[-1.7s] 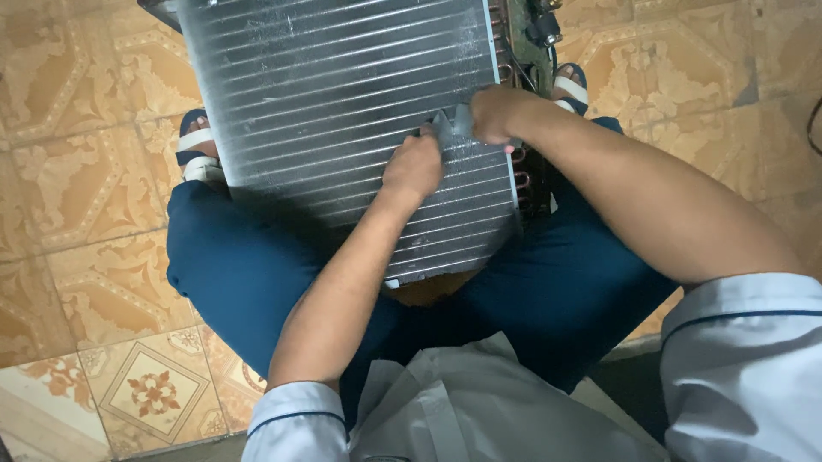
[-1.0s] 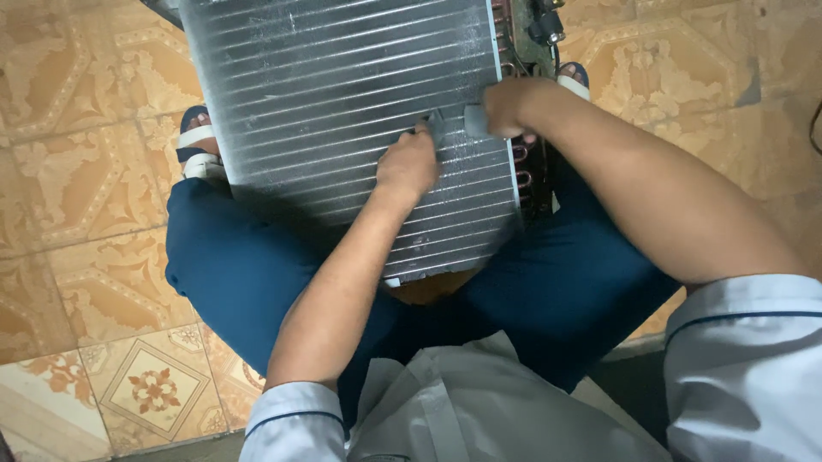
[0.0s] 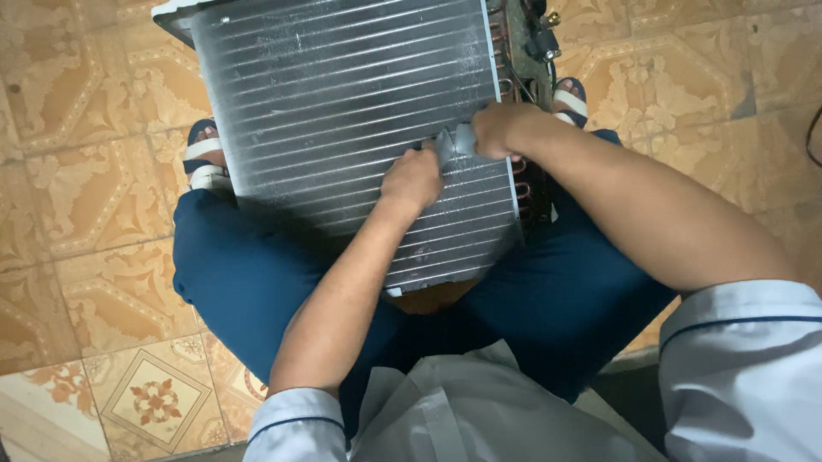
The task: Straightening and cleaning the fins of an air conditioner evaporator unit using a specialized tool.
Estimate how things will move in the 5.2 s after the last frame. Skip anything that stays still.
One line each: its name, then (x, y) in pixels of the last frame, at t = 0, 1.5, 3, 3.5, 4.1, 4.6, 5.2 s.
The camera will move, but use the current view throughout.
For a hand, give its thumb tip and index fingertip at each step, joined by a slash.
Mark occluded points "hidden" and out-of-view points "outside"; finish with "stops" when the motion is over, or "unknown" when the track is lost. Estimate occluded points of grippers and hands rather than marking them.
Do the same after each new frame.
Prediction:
gray sandpaper strip: (456, 141) (455, 122) (454, 145) stops
right hand: (484, 148)/(501, 156) (486, 134)/(504, 140) (488, 148)/(498, 158) (482, 154)/(492, 159) (490, 148)/(501, 155) (486, 150)/(497, 159) (487, 152)/(500, 164)

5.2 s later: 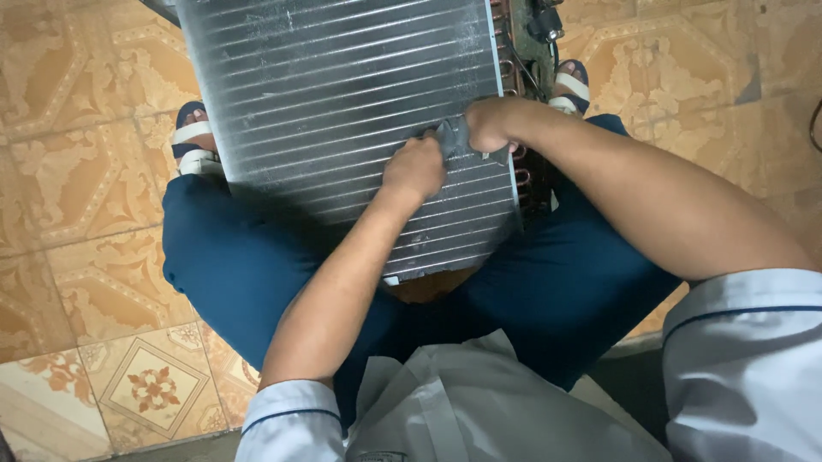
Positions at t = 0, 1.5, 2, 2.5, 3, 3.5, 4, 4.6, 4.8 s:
left hand: (431, 160)/(427, 148) (430, 164)/(426, 147) (433, 162)/(424, 147) (434, 160)/(425, 144) (434, 161)/(424, 146) (431, 164)/(423, 146) (429, 173)/(424, 151) stops
right hand: (488, 140)/(501, 152) (486, 134)/(496, 139) (483, 136)/(495, 142) (486, 133)/(497, 139) (486, 131)/(496, 142) (486, 134)/(498, 144) (482, 132)/(494, 140) stops

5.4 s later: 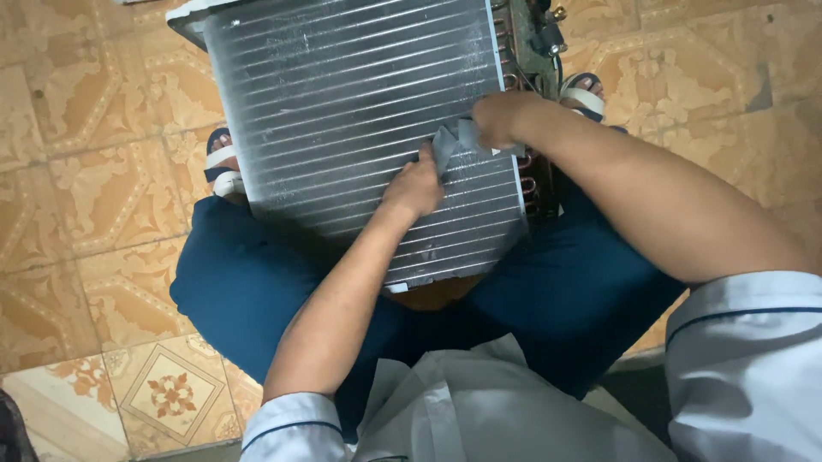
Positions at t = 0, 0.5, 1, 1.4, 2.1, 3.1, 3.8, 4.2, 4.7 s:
left hand: (432, 189)/(421, 149) (433, 181)/(426, 159) (435, 175)/(431, 151) (430, 170)/(429, 148) (430, 171)/(429, 142) (432, 163)/(430, 144) (432, 174)/(434, 154) (430, 173)/(436, 161) (439, 179)/(438, 162)
right hand: (486, 141)/(504, 144) (491, 143)/(509, 147) (493, 147)/(500, 141) (490, 147)/(496, 137) (490, 147)/(498, 137) (491, 132)/(502, 123) (495, 145)/(503, 136) (493, 149)/(500, 143) (501, 145)/(498, 148)

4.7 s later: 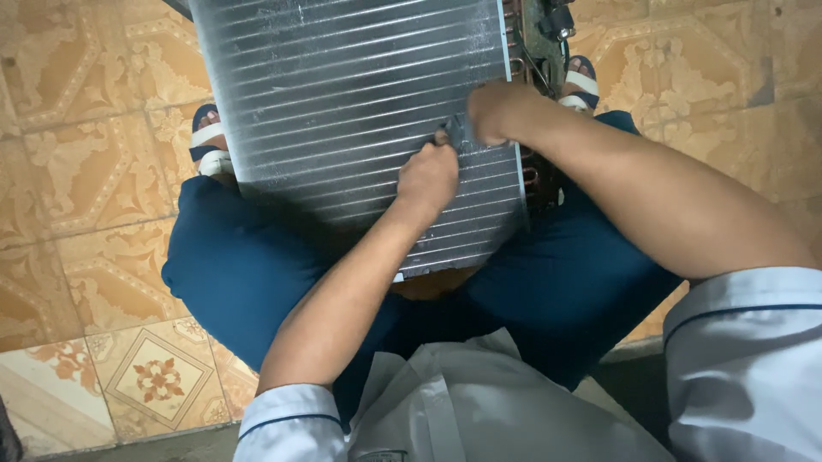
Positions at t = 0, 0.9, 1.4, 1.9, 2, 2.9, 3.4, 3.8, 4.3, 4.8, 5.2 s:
left hand: (440, 166)/(438, 148) (444, 172)/(436, 138) (440, 170)/(435, 139) (438, 162)/(437, 141) (438, 164)/(435, 136) (440, 158)/(439, 139) (434, 166)/(437, 157) (427, 173)/(435, 167) (432, 172)/(437, 170) (441, 176)/(443, 170) (445, 177)/(448, 183)
right hand: (505, 132)/(501, 135) (502, 129)/(504, 141) (503, 129)/(505, 140) (496, 134)/(504, 142) (495, 133)/(504, 141) (492, 135)/(505, 131) (507, 128)/(513, 131) (507, 132)/(511, 137) (501, 140)/(509, 142) (503, 135)/(510, 147) (490, 140)/(502, 145)

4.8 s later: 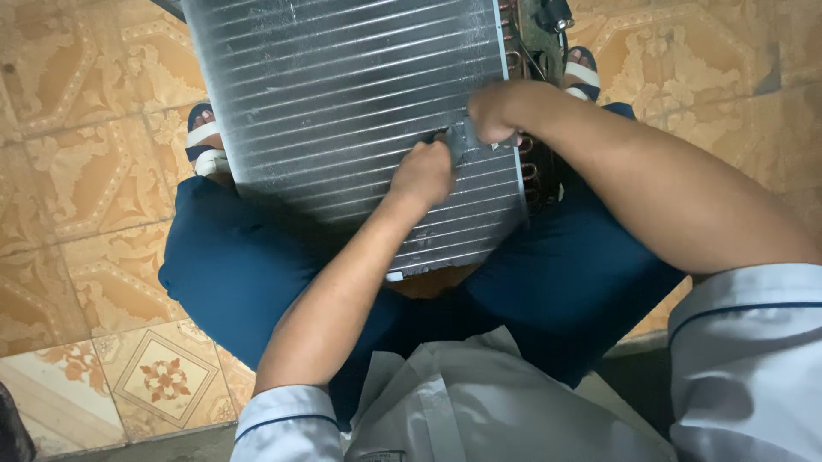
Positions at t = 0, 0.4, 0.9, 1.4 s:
left hand: (440, 173)/(442, 166) (444, 174)/(448, 179) (436, 171)/(439, 158) (439, 167)/(440, 147)
right hand: (502, 130)/(510, 142) (489, 135)/(502, 140) (512, 121)/(503, 124) (504, 125)/(512, 136)

